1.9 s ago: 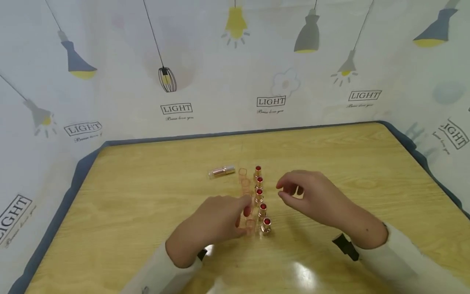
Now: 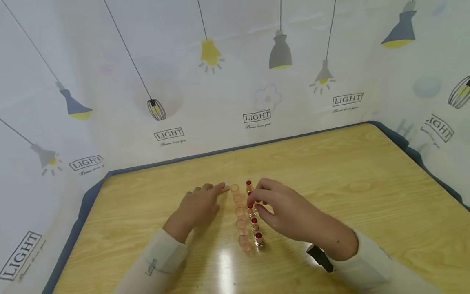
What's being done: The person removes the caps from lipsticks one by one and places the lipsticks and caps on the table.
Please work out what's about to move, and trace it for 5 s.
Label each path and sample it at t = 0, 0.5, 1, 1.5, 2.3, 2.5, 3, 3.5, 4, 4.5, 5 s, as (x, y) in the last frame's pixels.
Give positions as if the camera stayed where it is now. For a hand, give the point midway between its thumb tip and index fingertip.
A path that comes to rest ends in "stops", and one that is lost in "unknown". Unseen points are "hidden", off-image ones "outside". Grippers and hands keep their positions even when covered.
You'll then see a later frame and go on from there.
rose-gold lipstick tube: (225, 189) (218, 198) (212, 197) (215, 195) (242, 205) (242, 207) (241, 211) (240, 208) (240, 208) (239, 208) (235, 208)
clear pink lipstick cap: hidden (211, 201) (205, 202) (206, 201) (232, 206) (232, 209) (230, 211) (226, 208) (225, 209) (225, 209) (217, 208)
left hand: (224, 191) (219, 195) (213, 197) (212, 195) (237, 202) (239, 203) (238, 208) (234, 205) (233, 205) (232, 205) (227, 207)
right hand: (253, 205) (250, 208) (250, 208) (250, 207) (242, 204) (241, 206) (240, 215) (240, 211) stops

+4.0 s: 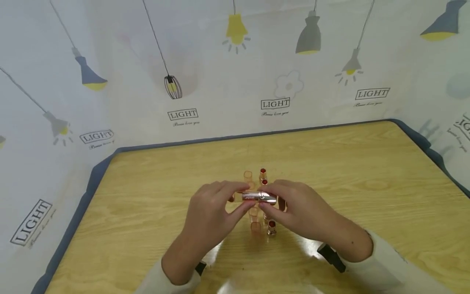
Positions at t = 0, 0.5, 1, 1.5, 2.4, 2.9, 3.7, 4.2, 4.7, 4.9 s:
rose-gold lipstick tube: (260, 197) (259, 197) (256, 197) (255, 199) (255, 200) (265, 181) (271, 173) stops
clear pink lipstick cap: (245, 197) (244, 197) (237, 196) (233, 198) (230, 197) (224, 173) (241, 166) (239, 163) (241, 166) (243, 167)
left hand: (252, 193) (251, 193) (247, 195) (246, 195) (237, 191) (229, 168) (245, 163) (244, 162) (244, 164) (245, 165)
right hand: (258, 199) (258, 198) (256, 200) (257, 203) (256, 203) (266, 189) (271, 178) stops

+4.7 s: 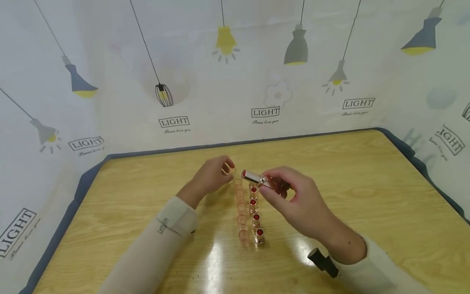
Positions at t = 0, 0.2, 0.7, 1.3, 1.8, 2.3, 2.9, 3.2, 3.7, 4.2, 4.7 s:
rose-gold lipstick tube: (259, 180) (259, 179) (260, 179) (261, 177) (275, 168) (267, 163) (258, 173) (257, 174) (254, 173) (252, 174) (251, 175)
left hand: (234, 171) (236, 172) (236, 174) (234, 174) (224, 168) (228, 178) (231, 186) (234, 187) (237, 189) (234, 187) (232, 185)
right hand: (260, 184) (261, 184) (261, 184) (261, 183) (271, 173) (264, 169) (257, 176) stops

